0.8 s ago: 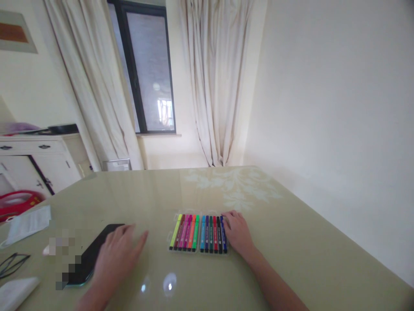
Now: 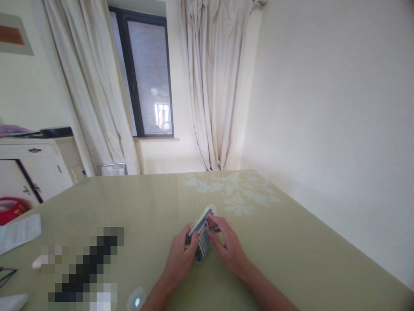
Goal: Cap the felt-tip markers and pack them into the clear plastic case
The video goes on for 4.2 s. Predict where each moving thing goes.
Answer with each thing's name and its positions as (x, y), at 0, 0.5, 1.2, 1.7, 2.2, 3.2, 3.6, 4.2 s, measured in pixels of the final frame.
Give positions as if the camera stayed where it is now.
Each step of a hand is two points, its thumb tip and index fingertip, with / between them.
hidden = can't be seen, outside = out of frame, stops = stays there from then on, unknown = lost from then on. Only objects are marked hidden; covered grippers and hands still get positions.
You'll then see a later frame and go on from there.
clear plastic marker case: (202, 233) (209, 242) (208, 245) (207, 247) (215, 240) (257, 212) stops
left hand: (201, 232)/(202, 227) (207, 245)/(208, 238) (204, 244)/(206, 232) (201, 242)/(202, 230) (211, 252)/(213, 237) (212, 263)/(220, 246) (210, 269)/(220, 257) (206, 250)/(212, 226)
right hand: (209, 234)/(205, 217) (208, 246)/(198, 232) (216, 235)/(215, 213) (216, 232)/(212, 218) (220, 224)/(214, 221) (210, 241)/(205, 223) (194, 264)/(187, 247) (224, 217)/(224, 205)

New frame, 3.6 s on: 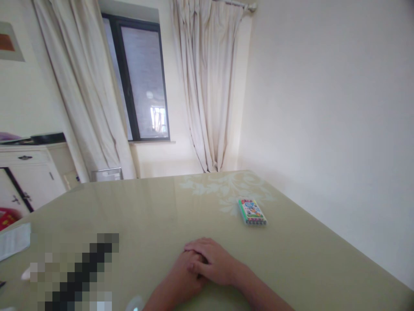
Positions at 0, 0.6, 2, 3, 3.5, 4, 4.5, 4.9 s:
clear plastic marker case: (252, 212) (252, 212) (203, 240) (201, 235) (203, 236) (211, 240) (221, 244) (240, 250)
left hand: (206, 271)/(216, 258) (203, 252)/(207, 227) (202, 248)/(206, 232) (191, 227)/(194, 224) (196, 231)/(199, 223) (201, 236)/(203, 225) (201, 242)/(200, 235) (218, 280)/(223, 262)
right hand: (190, 266)/(183, 250) (220, 218)/(220, 206) (208, 237)/(205, 224) (214, 223)/(214, 210) (214, 222)/(212, 213) (217, 218)/(216, 208) (233, 212)/(234, 205) (222, 225)/(216, 225)

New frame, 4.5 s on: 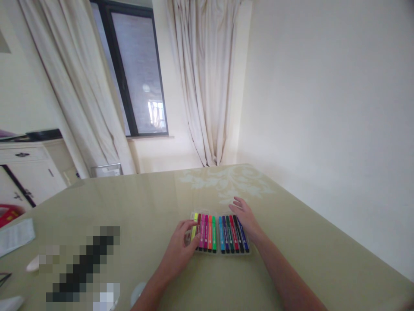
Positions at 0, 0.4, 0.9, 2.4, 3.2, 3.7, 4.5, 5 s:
clear plastic marker case: (219, 234) (236, 239) stops
yellow and dark red marker pair: (196, 231) (196, 231) (216, 243) (162, 230) stops
pink and magenta marker pair: (204, 232) (204, 232) (204, 232) (204, 232) (223, 238) (208, 229) (176, 225) (176, 225)
orange and green marker pair: (212, 233) (212, 233) (212, 233) (212, 233) (212, 233) (212, 233) (212, 233) (224, 233)
left hand: (200, 233)/(199, 226) (216, 267)/(221, 251) (219, 268)/(217, 238) (167, 229)/(164, 228) (220, 261)/(215, 239) (202, 236)/(203, 222) (219, 265)/(218, 241) (217, 257)/(213, 230)
right hand: (231, 204)/(233, 197) (221, 217)/(214, 217) (216, 220)/(212, 224) (220, 215)/(219, 222) (215, 210)/(222, 222) (213, 210)/(212, 219) (217, 214)/(219, 220) (225, 202)/(230, 216)

